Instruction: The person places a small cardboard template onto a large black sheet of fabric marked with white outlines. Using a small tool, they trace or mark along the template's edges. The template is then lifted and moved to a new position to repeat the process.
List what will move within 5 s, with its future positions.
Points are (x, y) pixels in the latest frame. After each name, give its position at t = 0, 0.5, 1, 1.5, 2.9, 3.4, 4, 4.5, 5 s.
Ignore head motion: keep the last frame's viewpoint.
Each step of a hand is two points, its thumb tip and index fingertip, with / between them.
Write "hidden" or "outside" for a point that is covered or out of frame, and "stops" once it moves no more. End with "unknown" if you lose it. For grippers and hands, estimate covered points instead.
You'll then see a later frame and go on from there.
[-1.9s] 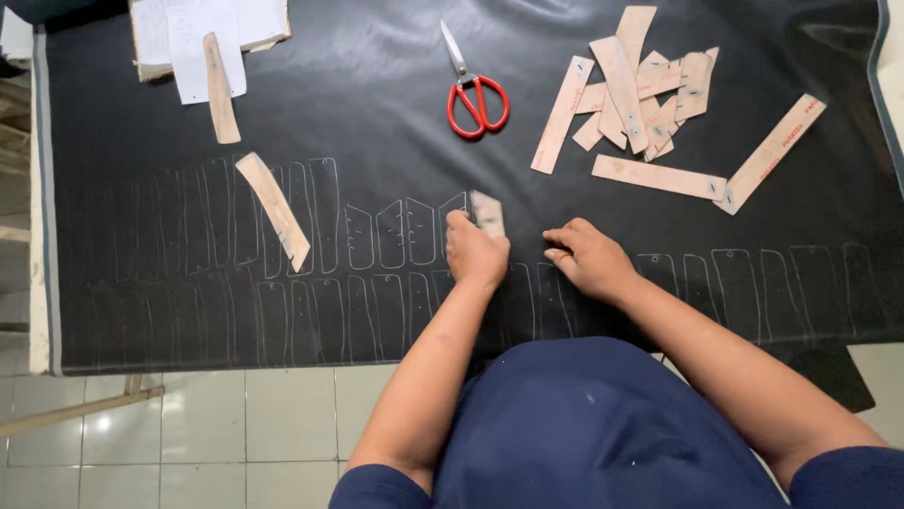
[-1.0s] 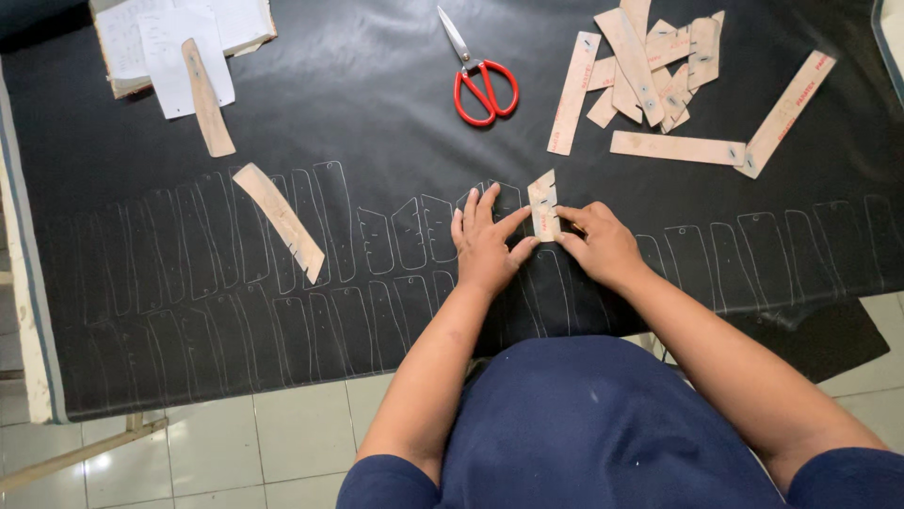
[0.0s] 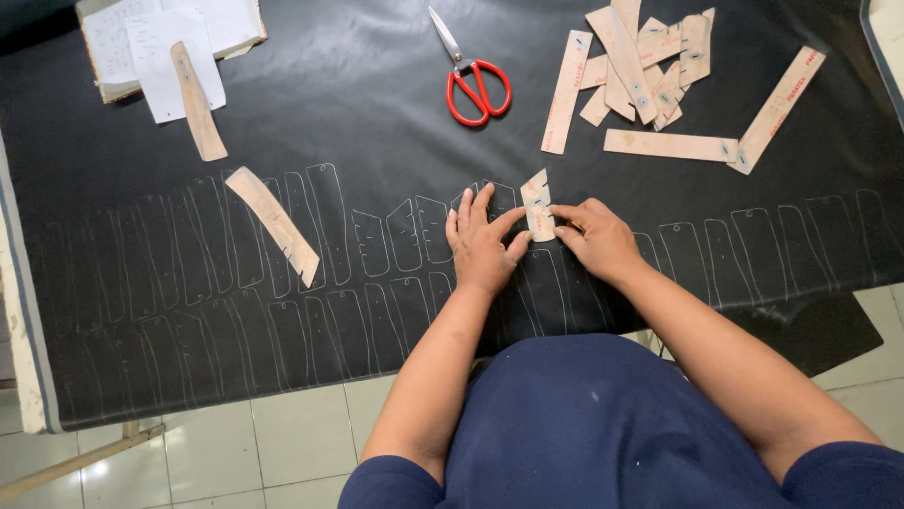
small notched cardboard template: (538, 205) (537, 199) (519, 224) (496, 252) (481, 254) (488, 255) (500, 243) (509, 234) (512, 227)
thin gold marking pen: (571, 223) (572, 219) (522, 204) (478, 266) (488, 228) (503, 238) (521, 241) (530, 243) (531, 254)
left hand: (528, 238)/(523, 211) (527, 231)/(522, 204) (533, 271)/(519, 235) (506, 308)/(496, 277) (476, 287)/(483, 276) (479, 290)/(488, 279) (491, 267)/(498, 254) (493, 257)/(504, 254) (488, 252)/(507, 250)
right hand: (559, 232)/(554, 211) (558, 225)/(552, 204) (526, 213)/(526, 208) (476, 272)/(483, 268) (485, 233)/(488, 227) (499, 240)/(504, 236) (516, 244)/(519, 240) (529, 245)/(531, 240) (526, 259)/(531, 256)

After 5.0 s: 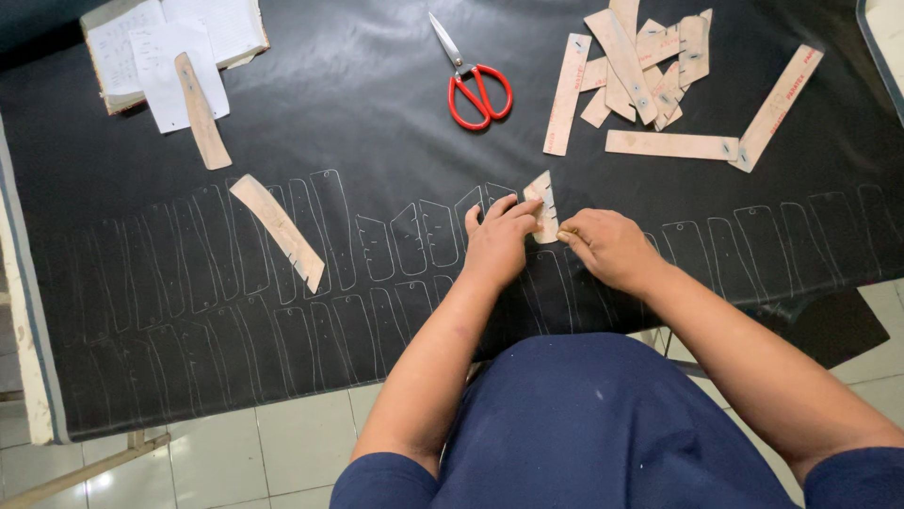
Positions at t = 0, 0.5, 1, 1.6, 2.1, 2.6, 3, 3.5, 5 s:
small notched cardboard template: (541, 206) (534, 202) (541, 202) (547, 219) (573, 231) (609, 260) (607, 278) (603, 303) (622, 338)
thin gold marking pen: (566, 232) (535, 230) (563, 189) (580, 208) (591, 242) (637, 266) (635, 288) (632, 314) (647, 352)
left hand: (518, 236)/(537, 232) (514, 234)/(526, 229) (530, 233)/(535, 226) (540, 252)/(543, 242) (567, 255)/(567, 241) (604, 287)/(597, 256) (601, 304)/(597, 276) (597, 328)/(593, 302) (621, 368)/(625, 356)
right hand: (562, 237)/(566, 234) (532, 234)/(535, 230) (559, 194)/(558, 188) (578, 218)/(570, 215) (583, 254)/(580, 245) (624, 270)/(625, 254) (623, 295)/(620, 274) (619, 320)/(615, 300) (638, 357)/(635, 340)

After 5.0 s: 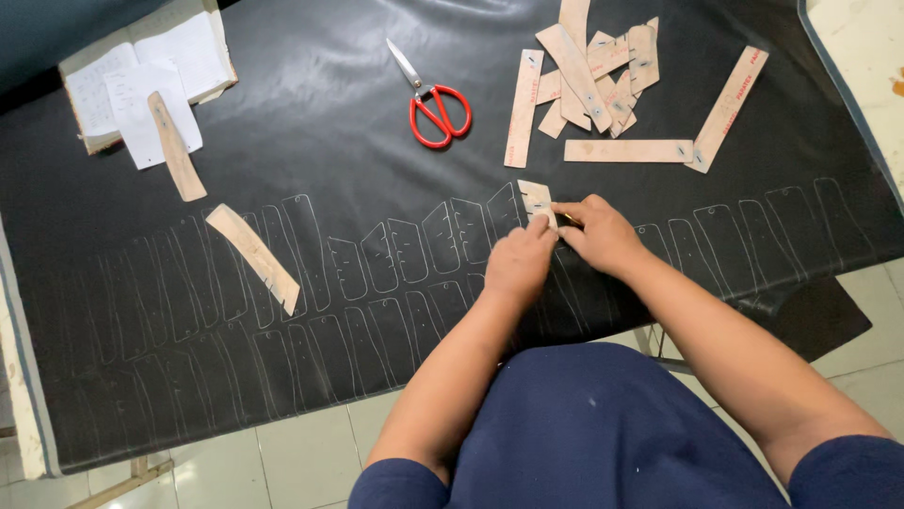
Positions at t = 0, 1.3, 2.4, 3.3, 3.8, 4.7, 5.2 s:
thin gold marking pen: (571, 221) (521, 219) (508, 164) (550, 173) (578, 228) (557, 221) (553, 200)
left hand: (542, 249)/(547, 235) (550, 269)/(533, 233) (526, 252)/(533, 239) (518, 239)/(534, 228) (526, 236)/(550, 231) (526, 270)/(539, 251) (523, 279)/(532, 240)
right hand: (561, 228)/(554, 209) (518, 221)/(522, 219) (500, 170)/(507, 168) (544, 176)/(548, 173) (573, 235)/(575, 229) (558, 224)/(559, 219) (552, 202)/(551, 199)

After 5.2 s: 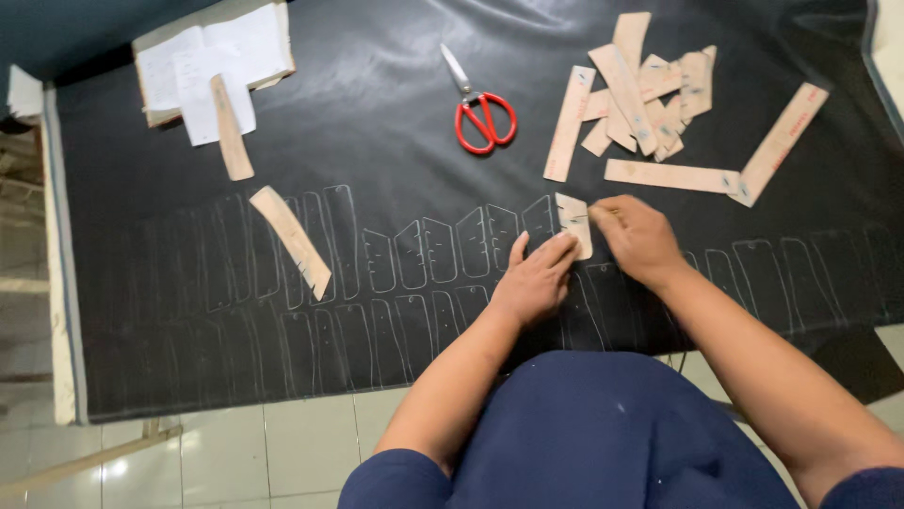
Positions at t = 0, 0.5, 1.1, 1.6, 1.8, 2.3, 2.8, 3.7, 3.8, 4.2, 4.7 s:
small notched cardboard template: (573, 226) (565, 159) (565, 159) (580, 108) (577, 101) (584, 95) (622, 95) stops
straight cardboard strip with blue mark: (672, 177) (664, 127) (702, 65) stops
long cardboard strip with red print: (780, 143) (791, 69) (815, 39) stops
left hand: (563, 282)/(576, 246) (490, 207)/(470, 175) (439, 203)/(405, 177) (457, 164)/(438, 144) (456, 156)/(436, 135) (511, 140)/(500, 112) (551, 135)/(539, 103) (619, 107)/(617, 71) stops
right hand: (601, 212)/(600, 209) (684, 126)/(693, 106) (650, 128)/(660, 99) (566, 142)/(566, 111) (564, 133)/(565, 106) (583, 116)/(602, 77) (627, 105)/(644, 100) (648, 100)/(649, 79) (651, 105)/(648, 82) stops

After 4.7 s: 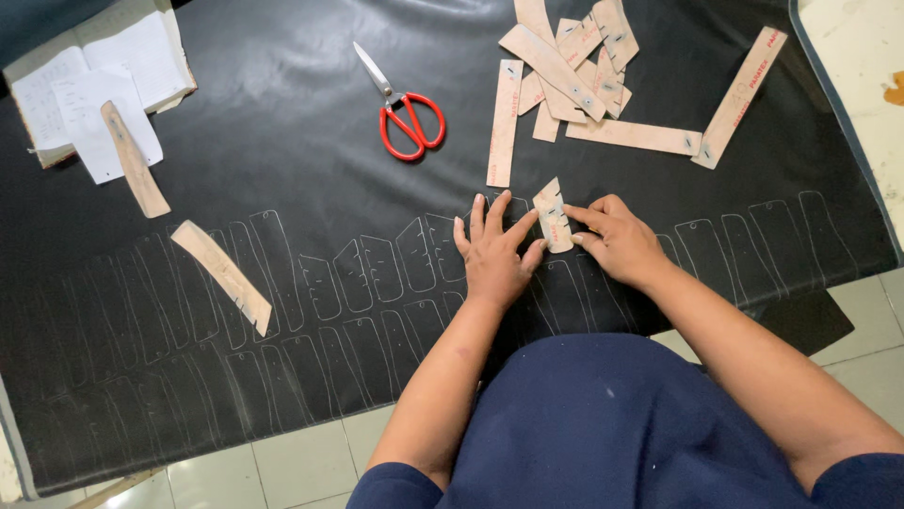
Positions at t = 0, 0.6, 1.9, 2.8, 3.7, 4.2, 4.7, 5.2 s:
small notched cardboard template: (552, 215) (548, 218) (528, 211) (524, 213) (523, 212) (521, 217) stops
thin gold marking pen: hidden hidden (511, 229) (533, 166) (538, 208) (540, 222) (545, 251) (518, 257)
left hand: (542, 247)/(536, 214) (538, 250)/(531, 217) (544, 272)/(528, 243) (525, 256)/(528, 246) (517, 256)/(526, 242) (511, 247)/(512, 231) (506, 245)/(510, 238) (502, 247)/(499, 244)
right hand: (577, 240)/(567, 210) (570, 243)/(562, 213) (512, 235)/(518, 233) (526, 172)/(530, 168) (534, 210)/(537, 206) (536, 228)/(537, 223) (540, 256)/(541, 250) (516, 261)/(516, 254)

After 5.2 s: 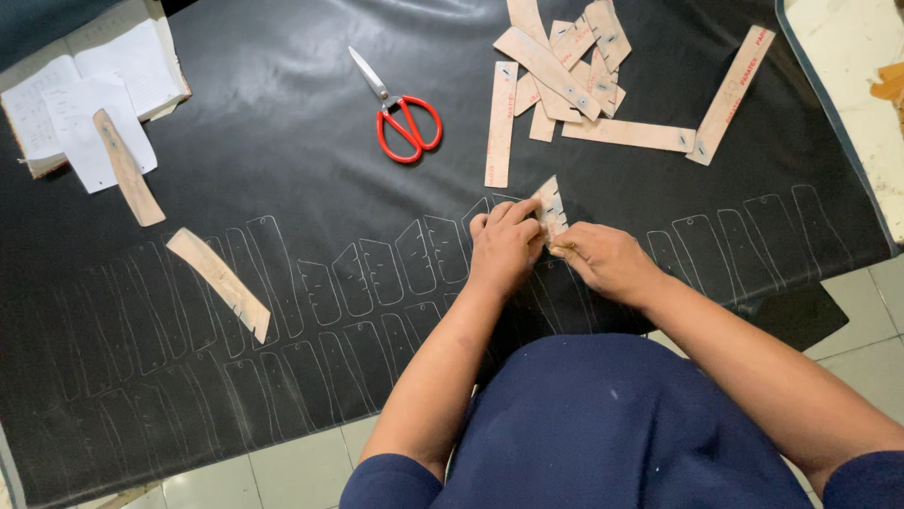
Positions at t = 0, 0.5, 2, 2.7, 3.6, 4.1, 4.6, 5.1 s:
small notched cardboard template: (551, 212) (548, 214) (583, 209) stops
thin gold marking pen: (559, 247) (572, 207) (615, 210) (619, 211) (614, 216) (584, 203) (578, 208) (580, 192)
left hand: (539, 239)/(537, 236) (537, 241)/(532, 239) (577, 238)/(567, 204) (576, 235)/(567, 199) (574, 241)/(575, 213) (598, 260)/(579, 224) (599, 259)/(575, 221) (603, 254)/(585, 224)
right hand: (558, 252)/(557, 245) (567, 213)/(564, 207) (603, 219)/(600, 208) (606, 222)/(598, 199) (604, 226)/(596, 205) (587, 208)/(586, 206) (577, 216)/(579, 212) (578, 200)/(580, 198)

